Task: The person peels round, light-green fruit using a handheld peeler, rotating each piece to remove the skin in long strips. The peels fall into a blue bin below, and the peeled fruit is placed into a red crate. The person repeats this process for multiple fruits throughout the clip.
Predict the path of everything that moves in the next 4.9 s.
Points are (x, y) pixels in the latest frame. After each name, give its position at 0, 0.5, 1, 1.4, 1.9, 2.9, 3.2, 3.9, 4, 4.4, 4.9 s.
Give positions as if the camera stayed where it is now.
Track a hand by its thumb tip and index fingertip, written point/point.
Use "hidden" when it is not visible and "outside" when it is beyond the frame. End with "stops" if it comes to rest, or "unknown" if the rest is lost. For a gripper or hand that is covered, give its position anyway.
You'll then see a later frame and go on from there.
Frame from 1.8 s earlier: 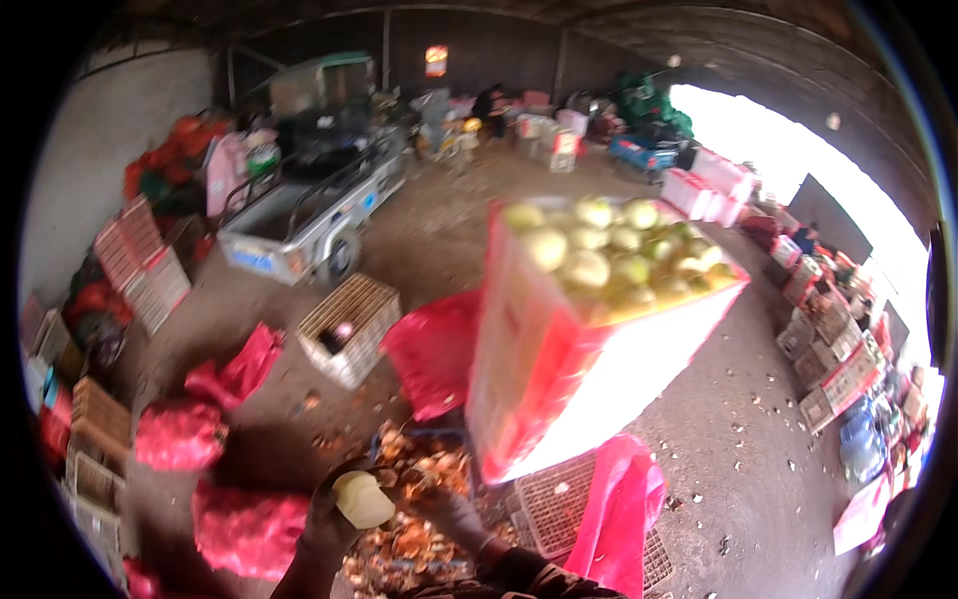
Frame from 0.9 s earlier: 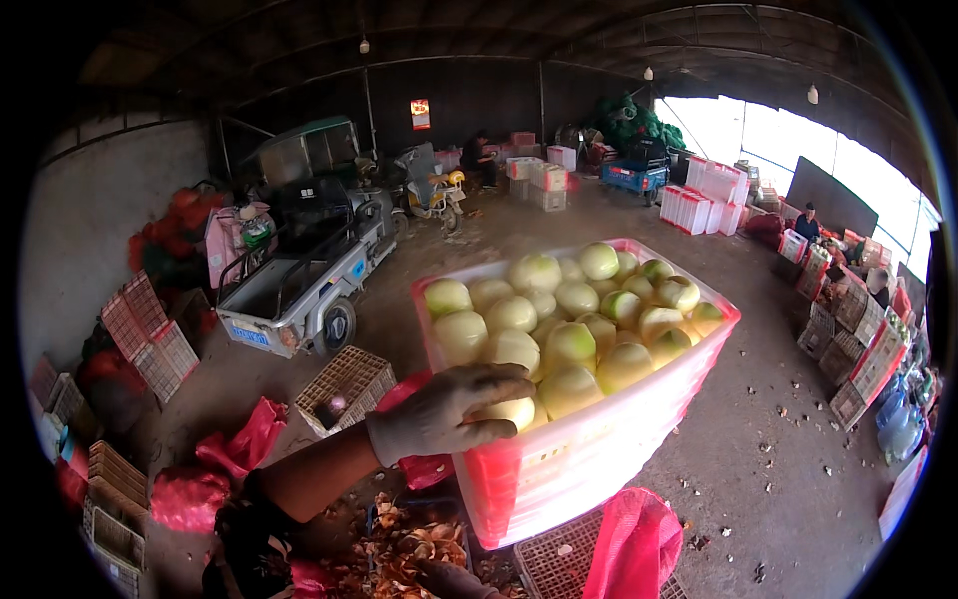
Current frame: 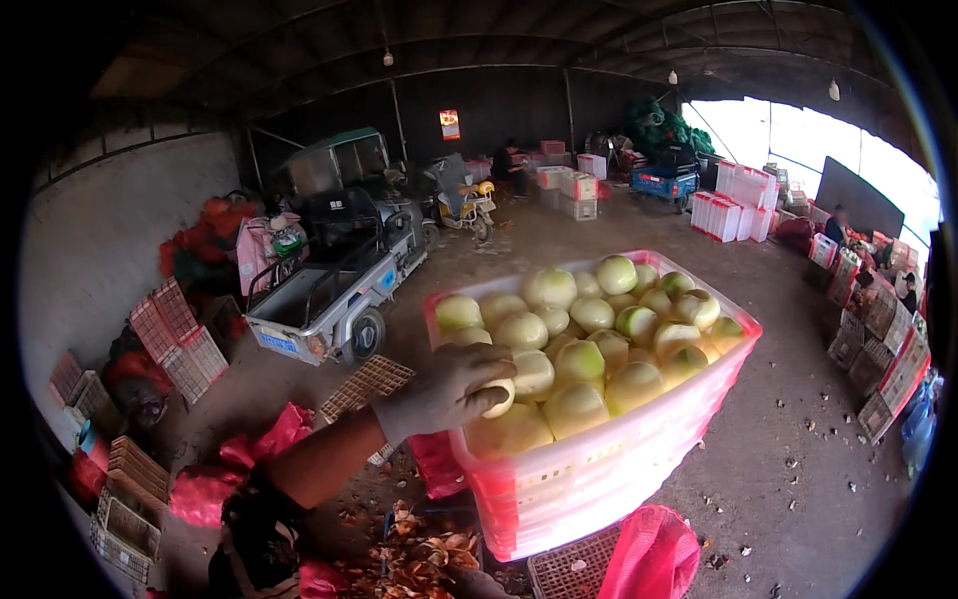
peeled pale onion: (486, 391) (512, 376) stops
small dark peeling knife: hidden hidden hidden hidden hidden outside outside outside outside (367, 597) (379, 587)
left hand: (498, 392)/(513, 359) (532, 375)/(534, 334) (568, 371)/(574, 316) (392, 363)/(401, 314) outside outside outside outside outside (341, 596)/(358, 598) (352, 591)/(342, 594)
right hand: (443, 585)/(437, 577) (448, 591)/(439, 582) outside/(445, 597) outside/(440, 595) outside outside outside outside outside outside outside/(378, 584)

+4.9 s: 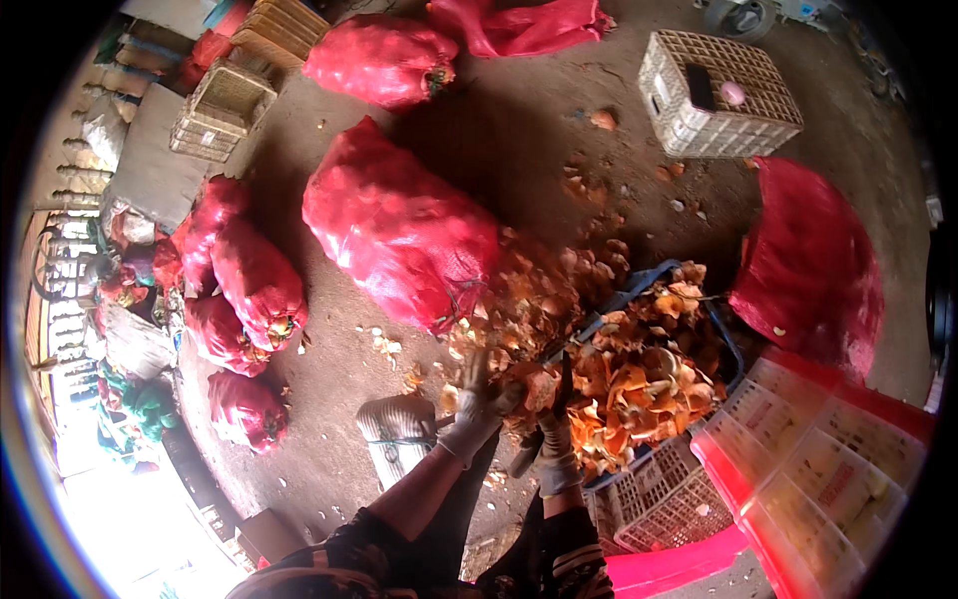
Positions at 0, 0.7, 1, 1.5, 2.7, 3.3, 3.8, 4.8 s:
large round onion: (525, 391) (634, 509) (653, 560) (640, 566) outside outside (604, 589) outside
small dark peeling knife: (564, 383) (681, 510) (705, 553) (684, 572) (611, 578) outside outside (635, 586)
left hand: (528, 389)/(495, 350) (642, 471)/(635, 478) (643, 521)/(650, 483) (634, 593)/(676, 517) outside/(634, 564) outside/(618, 568) outside/(651, 534) outside/(691, 557)
right hand: (531, 409)/(562, 364) (623, 523)/(692, 485) (666, 589)/(665, 532) (616, 579)/(634, 576) outside/(605, 591) outside outside outside/(652, 594)

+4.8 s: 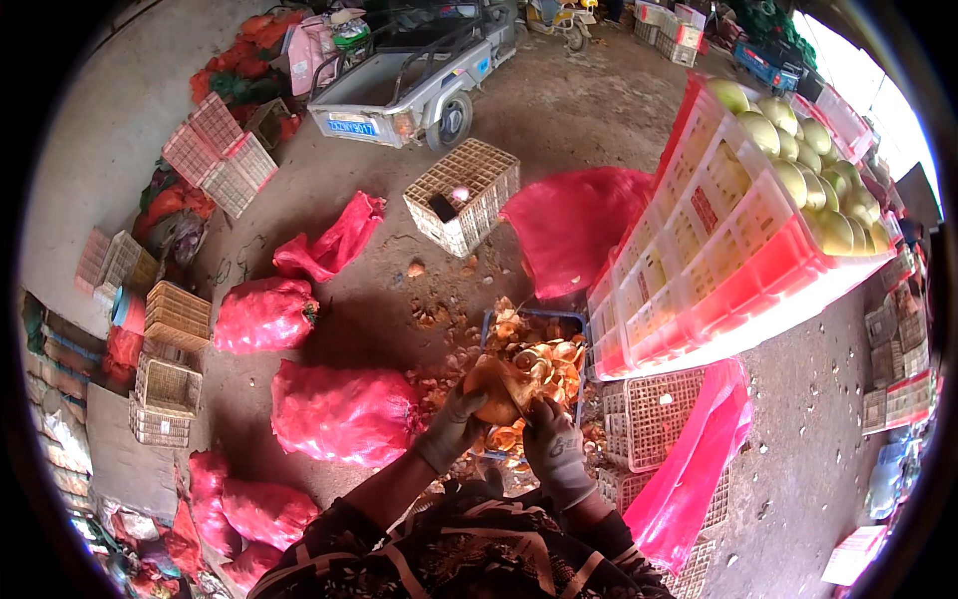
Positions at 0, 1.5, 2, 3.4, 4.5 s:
large round onion: (494, 389) (497, 421) (487, 398) (519, 427) (512, 413)
small dark peeling knife: (518, 404) (517, 434) (549, 427) (578, 425) (648, 356)
left hand: (482, 394)/(500, 366) (499, 457)/(511, 383) (485, 423)/(496, 361) (515, 459)/(533, 401) (478, 397)/(519, 389)
right hand: (528, 423)/(533, 402) (548, 454)/(538, 451) (557, 452)/(551, 444) (558, 455)/(558, 449) (600, 375)/(596, 372)

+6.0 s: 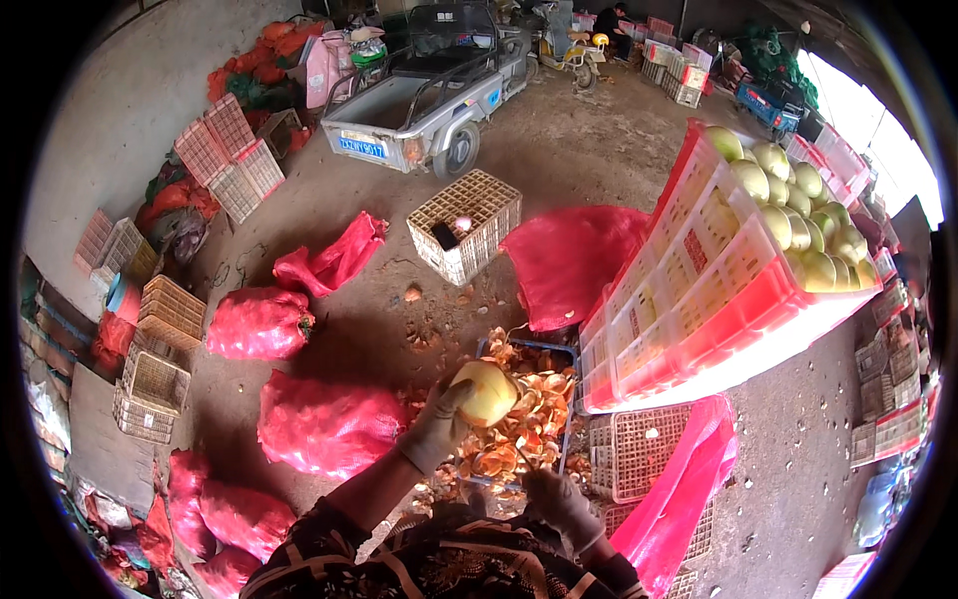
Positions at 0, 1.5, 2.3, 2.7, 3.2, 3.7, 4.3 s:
large round onion: (484, 392) (504, 437) (497, 445) (492, 442) (488, 446) (489, 438) (504, 434)
small dark peeling knife: (525, 460) (537, 435) (537, 416) (517, 443) (517, 445) (574, 399) (534, 430)
left hand: (478, 392)/(489, 368) (505, 440)/(506, 408) (500, 462)/(503, 409) (496, 471)/(502, 408) (489, 468)/(494, 410) (486, 441)/(498, 403) (501, 432)/(511, 416)
right hand: (529, 484)/(526, 485) (545, 470)/(541, 466) (535, 457)/(534, 447) (523, 462)/(531, 462) (526, 464)/(533, 453) (557, 435)/(561, 441) (538, 438)/(540, 442)

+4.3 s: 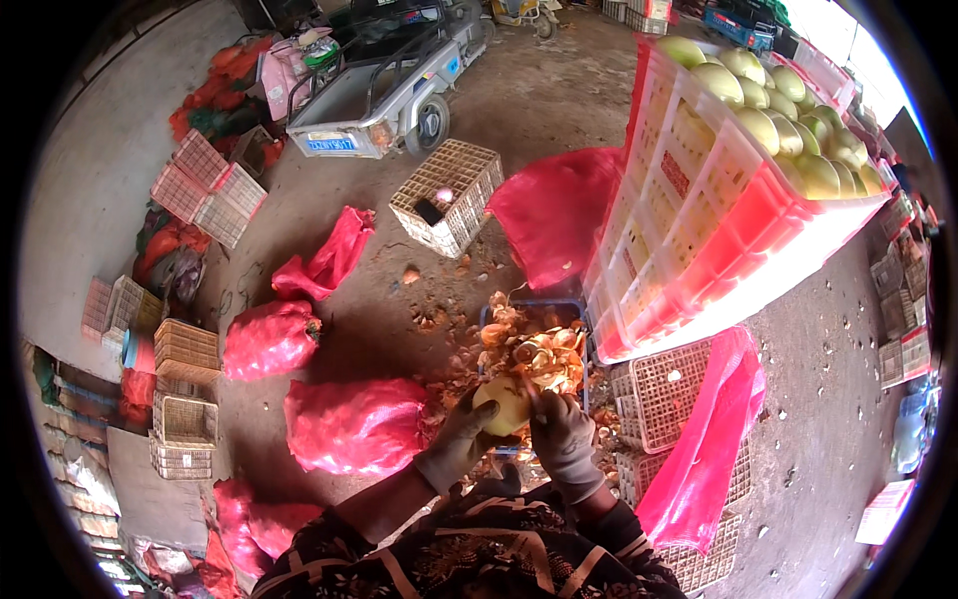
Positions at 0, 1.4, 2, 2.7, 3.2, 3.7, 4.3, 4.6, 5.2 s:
large round onion: (501, 406) (488, 409) (492, 422) (482, 412) (489, 418) (493, 417) (487, 424) (487, 434) (483, 409)
small dark peeling knife: (533, 397) (548, 397) (508, 430) (526, 417) (546, 412) (513, 418) (509, 426) (506, 434) (490, 415)
left hand: (495, 405)/(508, 385) (476, 399)/(494, 387) (490, 426)/(499, 401) (495, 433)/(484, 383) (488, 435)/(488, 389) (480, 434)/(495, 388) (464, 436)/(492, 391) (472, 448)/(492, 397) (458, 417)/(484, 386)
right hand: (539, 405)/(542, 409) (545, 420)/(551, 404) (528, 426)/(529, 405) (536, 425)/(535, 419) (552, 427)/(552, 424) (531, 429)/(532, 412) (530, 444)/(539, 413) (530, 436)/(540, 430) (509, 453)/(513, 442)

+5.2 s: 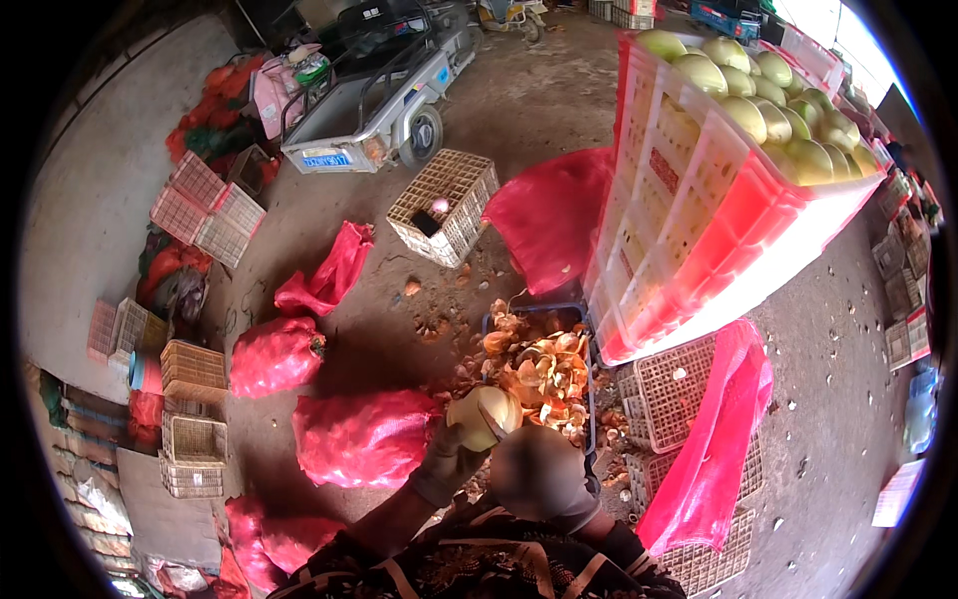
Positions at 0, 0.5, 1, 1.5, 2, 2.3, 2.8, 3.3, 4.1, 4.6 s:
large round onion: (484, 418) (488, 435) (480, 438) (471, 434) (480, 441) (474, 433) (482, 447) (486, 441) (494, 433) (482, 419)
small dark peeling knife: (493, 424) (497, 432) (504, 443) hidden hidden hidden (498, 433) (550, 391) (536, 422) (529, 437)
left hand: (458, 427)/(484, 395) (462, 437)/(495, 410) (468, 458)/(483, 402) (451, 448)/(479, 402) (466, 460)/(483, 406) (449, 443)/(485, 405) (448, 450)/(489, 420) (453, 444)/(497, 411) (506, 451)/(495, 405) (487, 428)/(484, 389)
right hand: (514, 461)/(516, 449) (533, 436)/(538, 425) (527, 453)/(526, 438) (520, 458)/(531, 433) (536, 440)/(542, 428) (517, 462)/(519, 449) (520, 455)/(522, 436) (526, 442)/(540, 426) (532, 442)/(539, 429) (528, 441)/(526, 426)

